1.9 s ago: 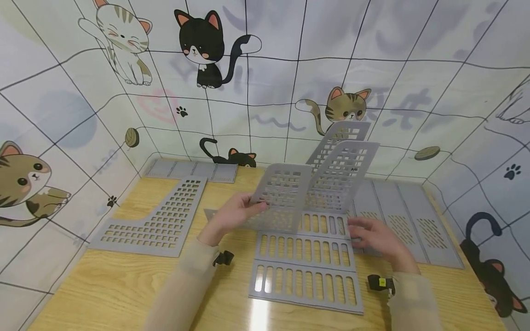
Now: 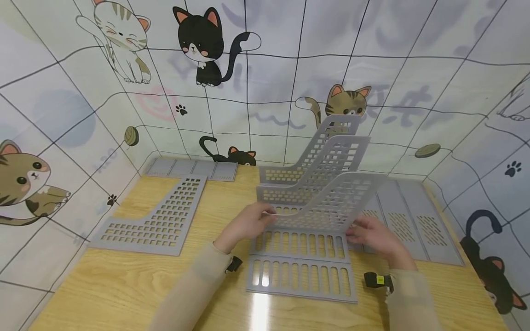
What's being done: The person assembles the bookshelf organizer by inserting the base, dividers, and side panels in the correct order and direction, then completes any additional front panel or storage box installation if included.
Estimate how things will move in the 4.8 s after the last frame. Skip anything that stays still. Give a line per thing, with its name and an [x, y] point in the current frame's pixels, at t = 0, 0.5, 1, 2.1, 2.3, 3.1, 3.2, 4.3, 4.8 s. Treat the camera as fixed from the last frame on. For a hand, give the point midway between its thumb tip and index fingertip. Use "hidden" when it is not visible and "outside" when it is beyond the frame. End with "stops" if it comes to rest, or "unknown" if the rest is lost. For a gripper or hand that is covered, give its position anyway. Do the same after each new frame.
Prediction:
gray slotted organizer frame: [301, 236] [308, 232] [308, 232] [308, 231] [307, 232] [307, 232] [307, 232] [308, 231] [312, 227]
gray lattice divider: [325, 207] [338, 197] stops
gray lattice divider: [161, 224] [161, 224] [163, 225] [219, 202] [230, 206] [246, 210] [245, 215] [239, 221] [252, 217]
left hand: [280, 216] [243, 196] [179, 210] [214, 197] [223, 205] [237, 211] [239, 214] [240, 227] [254, 222]

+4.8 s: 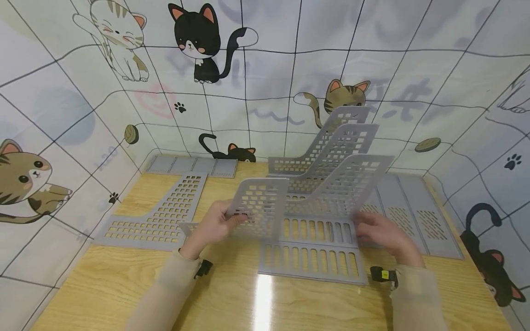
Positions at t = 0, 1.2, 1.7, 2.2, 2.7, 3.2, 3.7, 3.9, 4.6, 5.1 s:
gray lattice divider: [251, 213] [309, 217] [316, 215] [339, 216] stops
gray lattice divider: [163, 220] [163, 220] [163, 220] [163, 220] [163, 220] [164, 220] [177, 209] [186, 195] [231, 208] [239, 223]
left hand: [252, 218] [269, 221] [253, 231] [271, 231] [209, 204] [180, 214] [182, 199] [186, 185] [228, 208] [238, 220]
right hand: [356, 219] [353, 222] [352, 225] stops

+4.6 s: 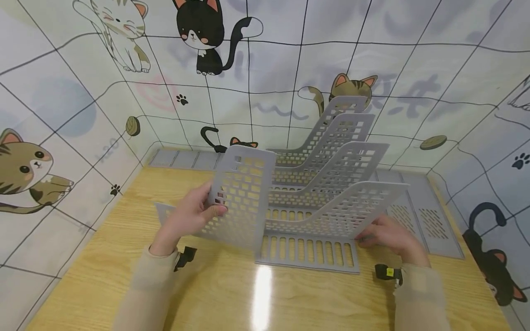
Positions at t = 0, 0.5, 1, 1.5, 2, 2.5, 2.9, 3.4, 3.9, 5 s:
gray slotted organizer frame: [307, 213] [307, 214] [308, 214] [307, 214] [307, 214] [303, 211] [303, 211] [304, 211] [304, 211] [300, 200]
gray lattice divider: [234, 204] [242, 219] [232, 223] [233, 231] [256, 238] [282, 244] [283, 243] [289, 239] [288, 239] [278, 222]
left hand: [230, 203] [239, 215] [230, 220] [236, 234] [260, 238] [278, 245] [234, 246] [243, 239] [234, 261] [234, 236]
right hand: [355, 226] [355, 225] [354, 225] [353, 225] [353, 223] [348, 224] [349, 230] [348, 230] [348, 231] [341, 221]

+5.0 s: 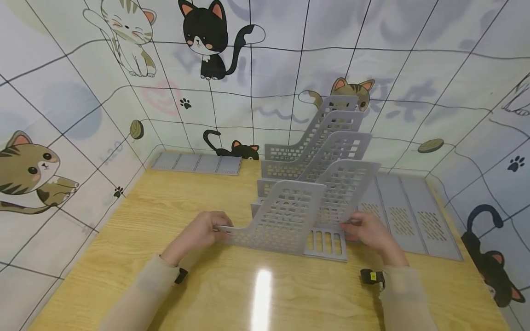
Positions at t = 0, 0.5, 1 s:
gray lattice divider: [280, 222] [293, 223] [294, 226]

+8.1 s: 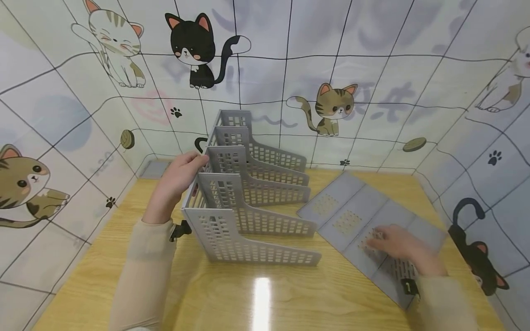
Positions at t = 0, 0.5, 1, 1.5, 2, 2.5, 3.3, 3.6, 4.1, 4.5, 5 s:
gray slotted organizer frame: [206, 167] [207, 168] [207, 168] [219, 159] stops
gray lattice divider: [246, 186] [246, 186] [246, 186] [257, 182] stops
gray lattice divider: [242, 212] [242, 212] [242, 212] [253, 206] stops
gray lattice divider: [235, 242] [235, 242] [235, 242] [248, 232] [245, 231] [245, 231] [247, 228] [247, 227] [249, 227] stops
large gray grooved base panel: [371, 232] [378, 239] [378, 231] [368, 218] stops
left hand: [206, 163] [208, 164] [210, 165] [224, 155] [211, 160] [212, 167] stops
right hand: [370, 242] [380, 227] [380, 234] [373, 220] [354, 241] [338, 250] [330, 258] [332, 257] [331, 258] [330, 232] [331, 231]

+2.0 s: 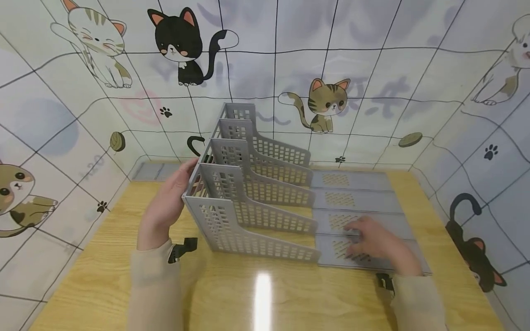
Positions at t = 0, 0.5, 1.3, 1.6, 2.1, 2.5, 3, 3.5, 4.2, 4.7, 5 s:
left hand: [199, 162] [200, 169] [201, 168] [201, 168] [204, 168] [204, 169] [204, 169] [207, 169] stops
right hand: [349, 239] [332, 249] [324, 257] [326, 257] [325, 258] [324, 231] [325, 230] [324, 228] [316, 197] [323, 199] [325, 200]

